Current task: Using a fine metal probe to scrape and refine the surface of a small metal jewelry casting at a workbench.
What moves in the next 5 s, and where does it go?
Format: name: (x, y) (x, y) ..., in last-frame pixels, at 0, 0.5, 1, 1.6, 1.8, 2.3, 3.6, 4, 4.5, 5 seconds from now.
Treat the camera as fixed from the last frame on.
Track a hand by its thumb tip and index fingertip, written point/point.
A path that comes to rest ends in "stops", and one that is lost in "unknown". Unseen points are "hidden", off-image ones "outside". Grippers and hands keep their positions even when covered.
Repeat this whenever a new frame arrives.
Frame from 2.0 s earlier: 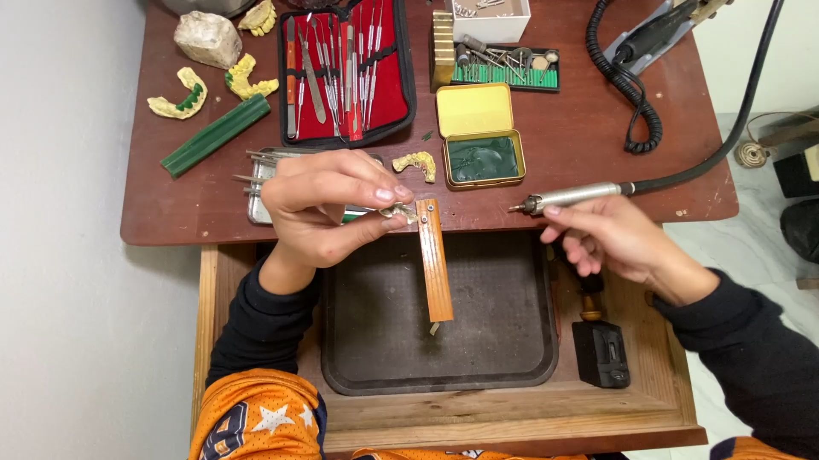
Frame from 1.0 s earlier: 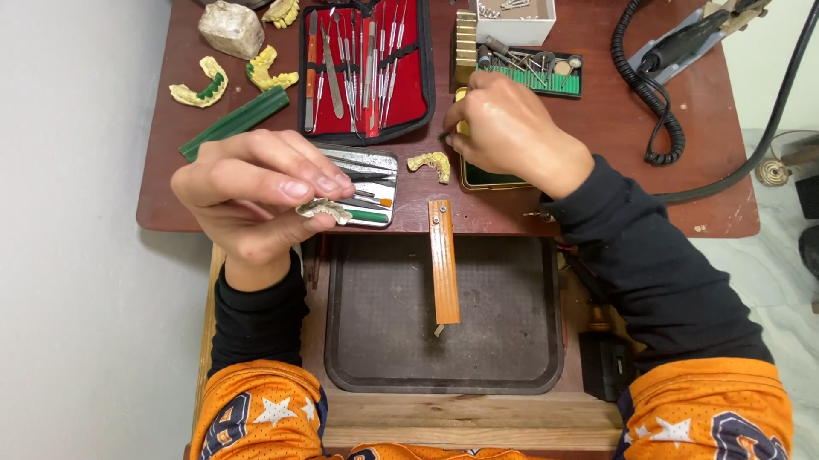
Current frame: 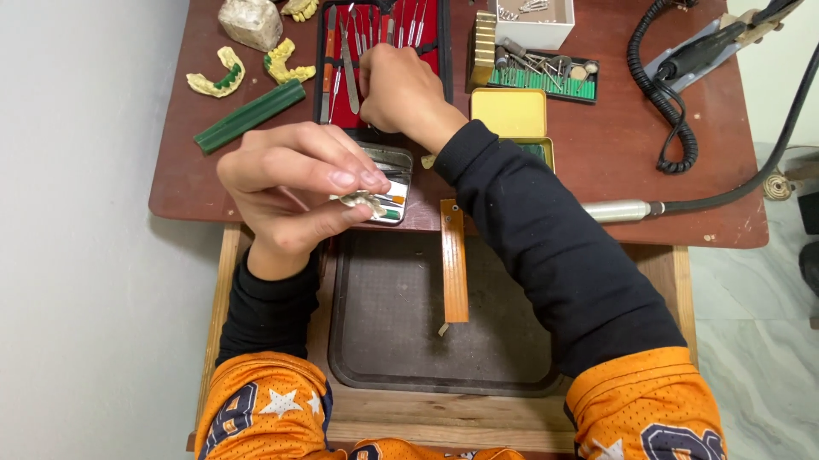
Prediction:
small silver dental grill casting: (361, 201) (365, 139) (426, 223) (473, 276) (474, 282) (472, 309) (478, 309) (473, 306) (476, 301) (477, 296)
double-ended steel probe: hidden (437, 47) (507, 263) (636, 298) (642, 329) (635, 373) (631, 363) (635, 349) (635, 346) (632, 339)
left hand: (374, 211)/(347, 184) (369, 137)/(352, 121) (434, 237)/(421, 208) (474, 294)/(461, 246) (474, 298)/(466, 268) (463, 324)/(463, 290) (470, 323)/(469, 288) (467, 298)/(474, 276) (474, 283)/(476, 268) (474, 279)/(481, 265)
right hand: (384, 107)/(371, 102) (462, 112)/(452, 57) (610, 265)/(549, 244) (560, 310)/(599, 281) (573, 337)/(606, 315) (529, 355)/(570, 344) (528, 341)/(565, 335) (549, 330)/(583, 326) (553, 321)/(591, 319) (555, 316)/(599, 314)

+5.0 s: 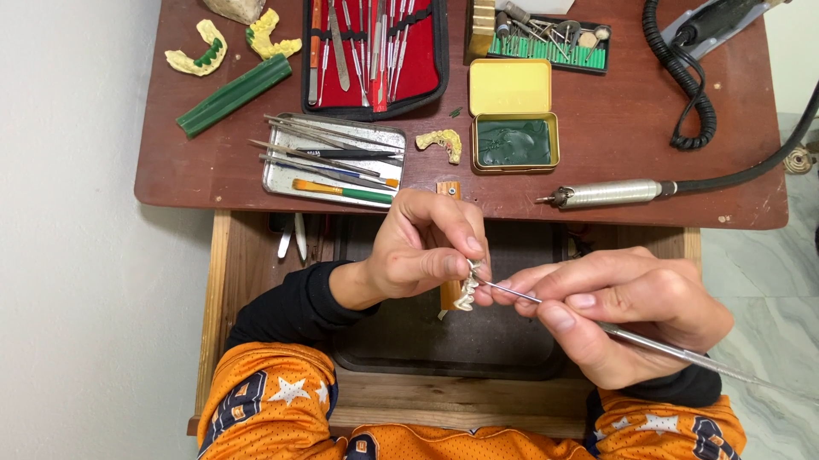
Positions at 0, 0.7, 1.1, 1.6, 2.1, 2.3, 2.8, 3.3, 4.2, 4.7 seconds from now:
double-ended steel probe: (632, 337) (633, 334) (635, 339) (636, 338) (637, 337) (630, 334) (633, 336) (627, 345) stops
right hand: (550, 310)/(597, 310) (552, 304)/(596, 308) (548, 305)/(591, 309) (544, 307)/(584, 306) (551, 306)/(595, 309) (544, 299)/(581, 301) (541, 301)/(578, 303) (534, 305)/(577, 312) (546, 315)/(582, 324) (543, 313)/(582, 321)

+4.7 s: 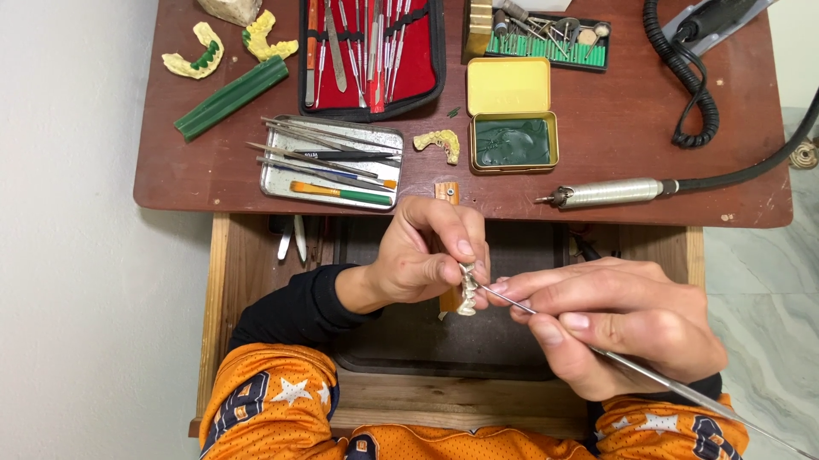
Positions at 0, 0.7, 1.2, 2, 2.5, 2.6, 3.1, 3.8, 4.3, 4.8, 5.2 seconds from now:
double-ended steel probe: (622, 359) (621, 352) (627, 353) (620, 362) (619, 350) (618, 349) (621, 346) (629, 350) (638, 353) (632, 355) (628, 356)
left hand: (452, 278)/(465, 257) (454, 267)/(471, 253) (459, 263)/(474, 252) (454, 265)/(467, 252) (460, 269)/(474, 252) (461, 268)/(475, 254) (472, 264)/(479, 250) (478, 273)/(479, 254) (476, 276)/(477, 257) (483, 264)/(485, 253) (483, 260)/(486, 252)
right hand: (539, 319)/(579, 329) (524, 312)/(568, 317) (535, 306)/(580, 322) (527, 314)/(569, 325) (528, 298)/(579, 310) (535, 303)/(582, 307) (538, 300)/(579, 306) (538, 299)/(582, 317) (547, 302)/(591, 316) (539, 305)/(586, 324) (534, 301)/(575, 326)

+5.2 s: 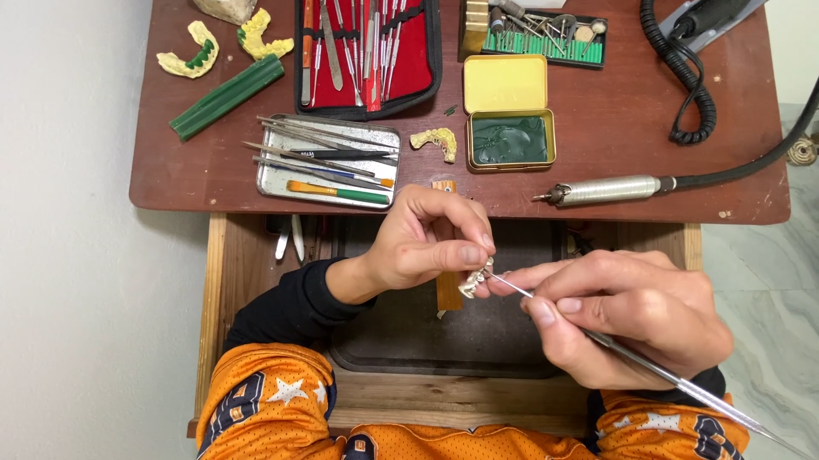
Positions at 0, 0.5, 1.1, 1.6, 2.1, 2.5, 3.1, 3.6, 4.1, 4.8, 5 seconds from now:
small silver dental grill casting: (476, 279) (476, 281) (477, 284) (476, 285) (469, 289) (484, 302) (486, 292) (494, 262) (546, 256) (483, 282) (477, 279)
double-ended steel probe: (627, 353) (634, 354) (636, 351) (636, 348) (659, 334) (678, 334) (684, 338) (607, 330) (674, 338) (620, 344) (619, 345)
left hand: (481, 258)/(484, 250) (483, 258)/(486, 250) (483, 263)/(485, 254) (483, 264)/(483, 253) (476, 275)/(480, 254) (493, 298)/(492, 272) (494, 274)/(500, 259) (494, 266)/(485, 243) (509, 304)/(479, 268) (467, 305)/(465, 301) (483, 290)/(457, 282)
right hand: (532, 298)/(573, 323) (544, 306)/(587, 323) (539, 299)/(589, 324) (544, 297)/(590, 322) (579, 299)/(628, 306) (599, 291)/(653, 297) (610, 298)/(659, 296) (473, 323)/(565, 304) (529, 288)/(633, 321) (533, 411)/(572, 345) (572, 315)/(580, 305)

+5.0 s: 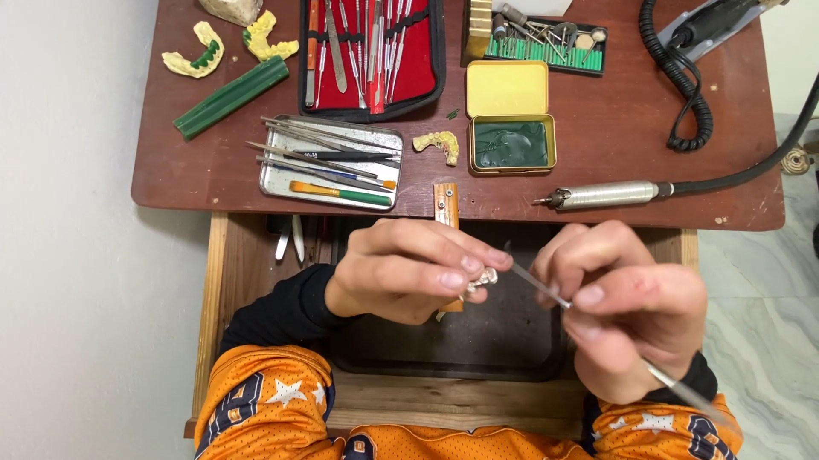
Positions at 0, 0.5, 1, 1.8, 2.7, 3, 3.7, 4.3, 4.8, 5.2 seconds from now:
double-ended steel probe: (621, 346) (614, 352) (591, 362) (568, 369) (570, 364) (573, 365) (580, 364) (577, 364) (565, 360) (576, 361)
left hand: (487, 291)/(463, 283) (442, 308)/(434, 306) (449, 299)/(443, 293) (450, 295)/(445, 286) (447, 298)/(442, 286) (454, 299)/(450, 290) (450, 294)/(449, 281) (453, 294)/(449, 277) (440, 290)/(445, 273) (458, 286)/(450, 275)
right hand: (574, 316)/(583, 306) (541, 331)/(552, 315) (513, 317)/(539, 322) (502, 330)/(514, 329) (502, 321)/(522, 324) (504, 323)/(519, 322) (506, 317)/(529, 327) (512, 321)/(530, 323) (497, 313)/(517, 319) (507, 317)/(529, 326)

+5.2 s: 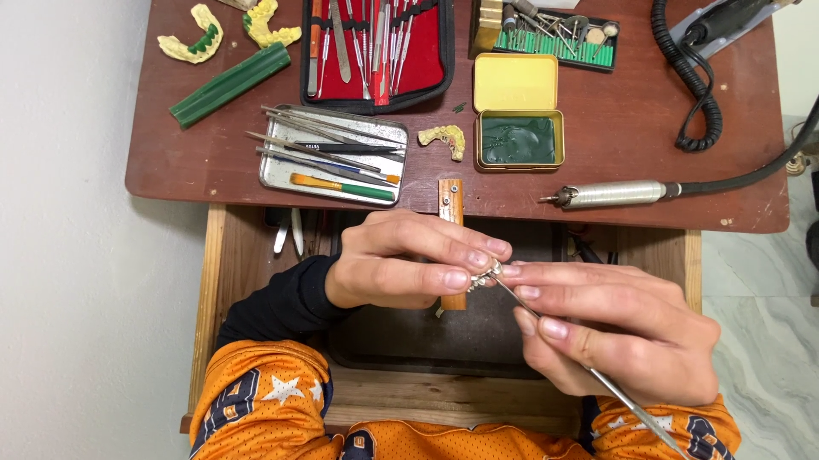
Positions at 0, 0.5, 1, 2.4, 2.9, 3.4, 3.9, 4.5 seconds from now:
double-ended steel probe: (587, 365) (582, 370) (579, 368) (579, 369) (581, 372) (601, 366) (596, 381) (602, 376)
left hand: (468, 287)/(462, 277) (463, 292)/(457, 274) (465, 294)/(466, 277) (461, 299)/(461, 283) (469, 298)/(465, 289) (465, 302)/(458, 284) (467, 302)/(456, 296) (467, 299)/(459, 293)
right hand: (517, 319)/(540, 329) (512, 322)/(536, 328) (506, 314)/(532, 325) (507, 323)/(528, 329) (505, 320)/(529, 330) (535, 328)/(566, 337) (534, 325)/(562, 339) (535, 335)/(571, 341)

